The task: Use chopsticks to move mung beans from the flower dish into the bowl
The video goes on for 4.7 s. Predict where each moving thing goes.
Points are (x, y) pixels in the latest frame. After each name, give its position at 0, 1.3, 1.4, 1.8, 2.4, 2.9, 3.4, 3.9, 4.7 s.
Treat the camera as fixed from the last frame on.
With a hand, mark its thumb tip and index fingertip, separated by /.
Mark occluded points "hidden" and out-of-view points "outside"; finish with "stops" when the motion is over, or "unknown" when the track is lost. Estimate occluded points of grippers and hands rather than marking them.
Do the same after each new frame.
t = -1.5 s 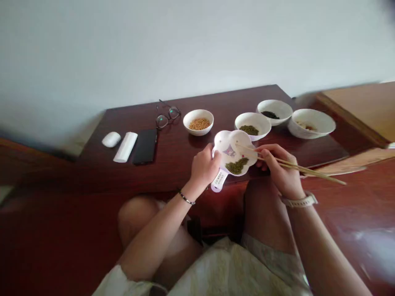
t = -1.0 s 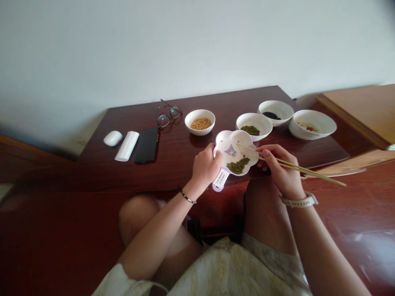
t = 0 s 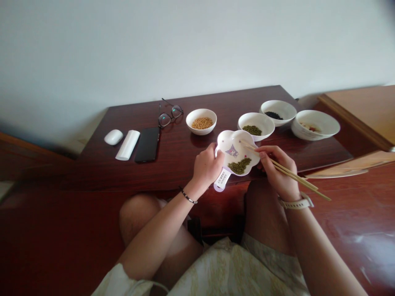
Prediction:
pair of wooden chopsticks: (283, 169) (289, 159) (289, 157) (286, 153) (290, 150) (289, 133) (281, 121) (281, 126) (279, 129)
right hand: (260, 154)/(257, 151) (263, 149)/(258, 151) (263, 148)/(258, 150) (264, 147)/(256, 151) (278, 139)/(262, 149) (271, 122)/(251, 145) (262, 114)/(252, 131) (261, 122)/(251, 138) (254, 129)/(253, 144)

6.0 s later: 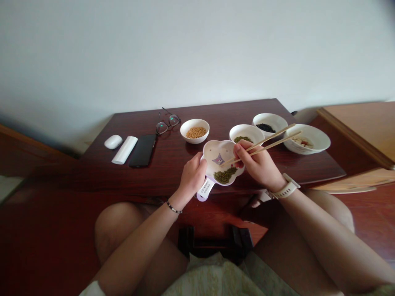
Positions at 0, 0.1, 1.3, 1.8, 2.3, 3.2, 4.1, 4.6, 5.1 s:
pair of wooden chopsticks: (264, 146) (264, 146) (255, 153) (256, 154) (256, 154) (256, 156) (257, 158) (258, 160) (260, 163)
right hand: (235, 146)/(239, 159) (235, 147)/(239, 160) (227, 155)/(234, 164) (226, 156)/(233, 167) (226, 157)/(233, 167) (225, 159)/(233, 168) (223, 162)/(231, 170) (220, 163)/(230, 171) (219, 166)/(224, 169)

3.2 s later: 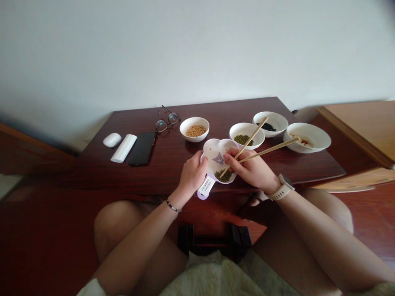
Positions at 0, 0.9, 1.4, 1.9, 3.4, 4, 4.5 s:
pair of wooden chopsticks: (256, 155) (257, 157) (258, 159) (260, 162) (261, 166) (263, 177) (264, 179)
right hand: (224, 157)/(233, 166) (222, 161)/(231, 168) (220, 162)/(229, 169) (219, 164)/(224, 168) (218, 167)/(222, 168) (216, 169)/(221, 170) (216, 169)/(221, 170)

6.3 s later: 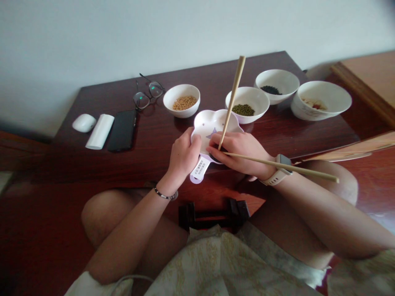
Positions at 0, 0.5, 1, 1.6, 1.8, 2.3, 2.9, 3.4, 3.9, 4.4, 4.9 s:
pair of wooden chopsticks: (268, 163) (267, 163) (268, 165) (272, 167) (274, 167) (278, 172) (275, 171) (277, 172) (278, 169) (275, 166) (269, 162)

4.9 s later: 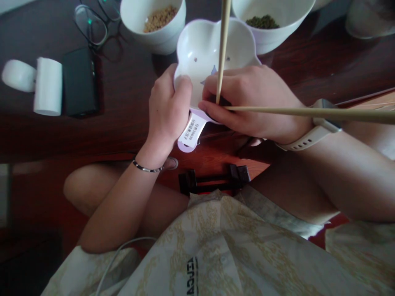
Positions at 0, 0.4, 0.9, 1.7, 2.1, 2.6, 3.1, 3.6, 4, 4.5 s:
pair of wooden chopsticks: (293, 112) (285, 109) (287, 112) (292, 118) (294, 119) (294, 119) (294, 119) (292, 116) (300, 127) (301, 131)

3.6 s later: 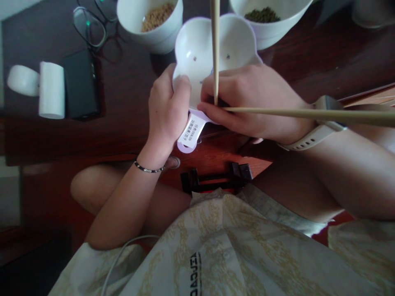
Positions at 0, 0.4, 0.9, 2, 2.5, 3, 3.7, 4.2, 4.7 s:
pair of wooden chopsticks: (293, 113) (302, 124) (303, 128) (303, 125) (298, 120) (293, 115) (286, 118) stops
right hand: (203, 107)/(203, 103) (201, 106)/(207, 106) (200, 106)/(210, 110) (201, 106)/(208, 106) (201, 106)/(203, 105) (203, 106)/(204, 103) stops

